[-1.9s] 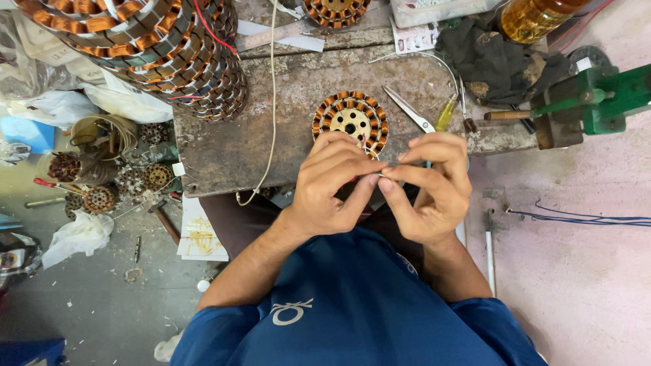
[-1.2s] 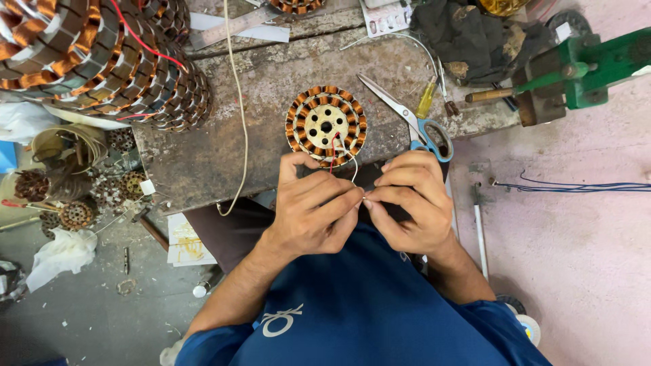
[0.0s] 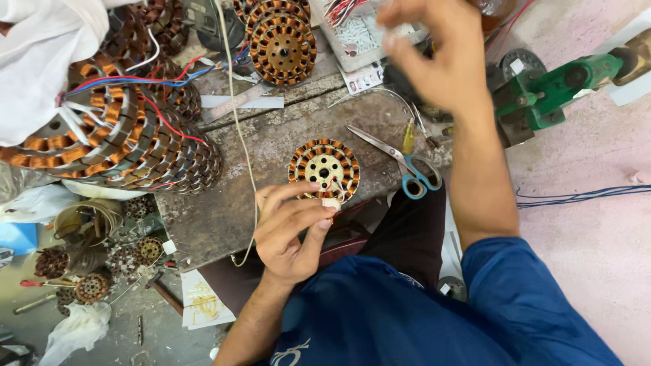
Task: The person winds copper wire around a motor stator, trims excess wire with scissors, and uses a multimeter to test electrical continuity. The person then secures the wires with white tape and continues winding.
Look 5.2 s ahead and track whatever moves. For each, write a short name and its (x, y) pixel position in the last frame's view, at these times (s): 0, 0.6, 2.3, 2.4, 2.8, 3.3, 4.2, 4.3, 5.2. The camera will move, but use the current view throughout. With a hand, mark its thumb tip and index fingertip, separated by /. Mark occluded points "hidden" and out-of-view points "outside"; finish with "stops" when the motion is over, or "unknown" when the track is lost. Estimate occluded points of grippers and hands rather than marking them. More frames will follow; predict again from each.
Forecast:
bunch of red, white and black lead wires: (337, 193) (317, 206) (323, 214) (324, 211) (317, 202) (326, 200) (331, 203) (331, 200) (344, 211)
left hand: (333, 217)/(332, 212) (317, 243)/(317, 234) (316, 226)/(317, 217) (315, 221)/(317, 213) (309, 207)/(307, 203) (316, 200)/(313, 196) (332, 205)/(328, 198) (331, 203)/(327, 198) (344, 211)/(340, 205)

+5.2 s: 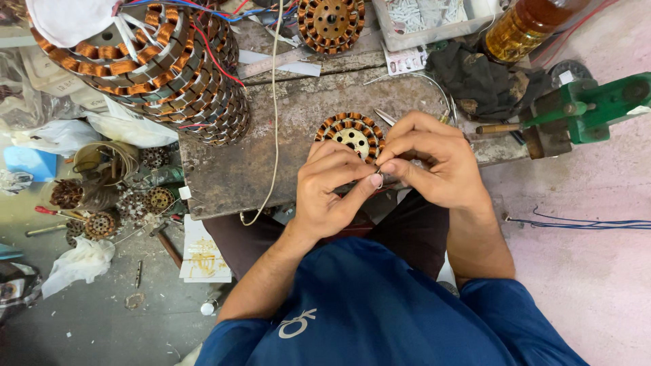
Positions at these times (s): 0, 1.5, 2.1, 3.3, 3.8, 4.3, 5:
bunch of red, white and black lead wires: (377, 178) (377, 172) (378, 173) (374, 171) (376, 129) (362, 125) (353, 125)
left hand: (377, 179)/(374, 172) (373, 174)/(372, 163) (375, 176)/(376, 166) (386, 179)/(376, 160) (386, 138)/(377, 119) (366, 164)/(353, 150) (361, 165)/(350, 155)
right hand: (386, 164)/(383, 156) (384, 168)/(401, 184) (384, 168)/(414, 191) (387, 168)/(389, 156) (385, 121)/(395, 116) (369, 91)/(376, 85) (359, 91)/(362, 88)

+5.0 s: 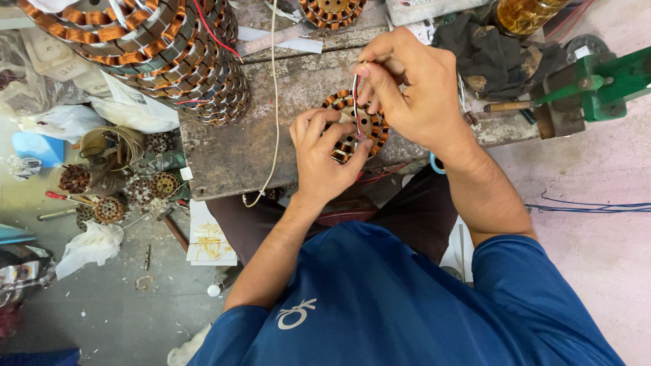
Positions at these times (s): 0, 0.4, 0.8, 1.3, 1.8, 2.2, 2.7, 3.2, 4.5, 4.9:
bunch of red, white and black lead wires: (356, 102) (360, 100) (359, 115) (362, 121) (363, 118) (363, 119) (363, 117) (362, 117) (375, 114) (369, 113)
right hand: (362, 64)/(365, 60) (376, 68)/(377, 64) (368, 84)/(370, 79) (369, 100)/(367, 95) (375, 96)/(375, 90) (369, 100)/(358, 91) (369, 88)/(363, 83) (364, 90)/(357, 89) (388, 137)/(387, 130) (380, 135)/(380, 125)

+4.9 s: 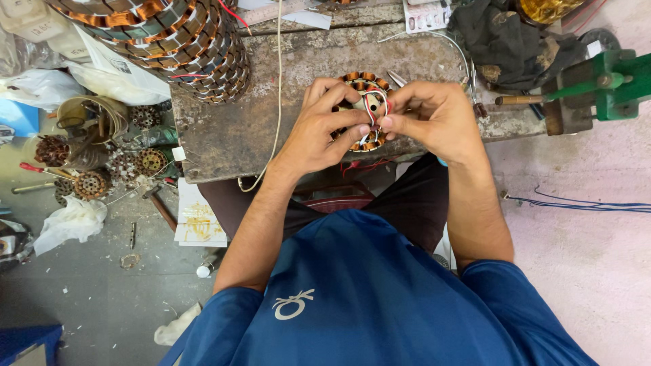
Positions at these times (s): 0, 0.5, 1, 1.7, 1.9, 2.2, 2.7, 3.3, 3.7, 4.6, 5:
right hand: (386, 120)/(386, 109) (385, 115)/(387, 108) (383, 114)/(387, 111) (382, 125)/(395, 113) (378, 120)/(393, 96) (377, 119)/(392, 96) (377, 123)/(386, 114) (382, 126)/(382, 115) (379, 124)/(384, 117) (375, 122)/(385, 117) (379, 123)/(381, 114)

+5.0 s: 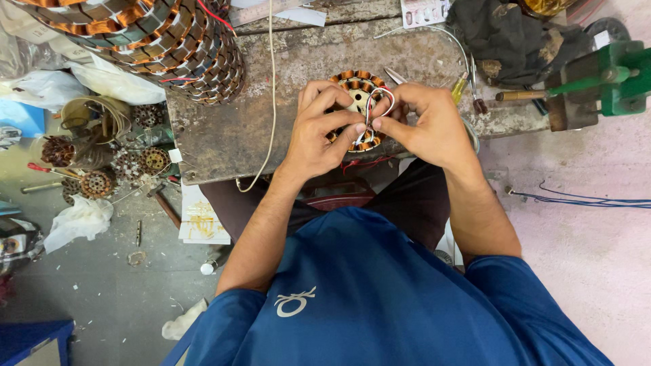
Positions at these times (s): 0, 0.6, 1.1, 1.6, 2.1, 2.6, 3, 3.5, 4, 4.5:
bunch of red, white and black lead wires: (379, 91) (380, 90) (383, 91) (385, 94) (387, 100) (383, 97) (374, 91) (368, 91) (364, 98) (364, 104)
right hand: (376, 124)/(377, 114) (374, 126)/(377, 120) (373, 133)/(377, 123) (371, 133)/(376, 119) (381, 134)/(383, 122) (378, 129)/(382, 118) (375, 115)/(377, 110) (370, 114)/(373, 105) (372, 139)/(374, 117) (378, 136)/(388, 109)

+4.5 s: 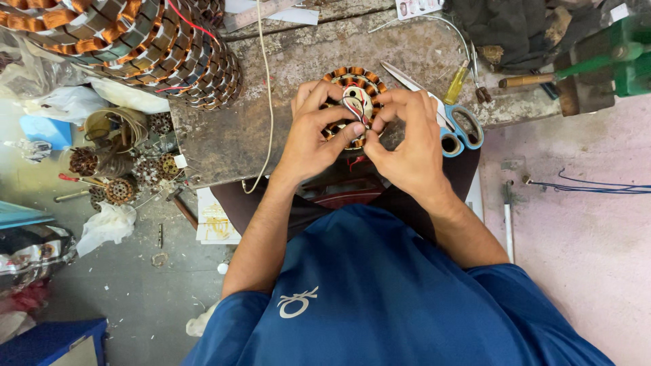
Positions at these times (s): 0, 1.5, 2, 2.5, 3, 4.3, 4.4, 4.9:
bunch of red, white and black lead wires: (355, 101) (377, 152) (376, 156) (365, 159) (374, 148) (371, 139) (369, 142) (379, 121)
right hand: (372, 132)/(378, 104) (407, 166)/(413, 163) (372, 190)/(384, 150) (362, 148)/(367, 144) (367, 144)/(377, 143) (365, 157)/(368, 156) (364, 165)/(366, 164) (388, 118)/(390, 110)

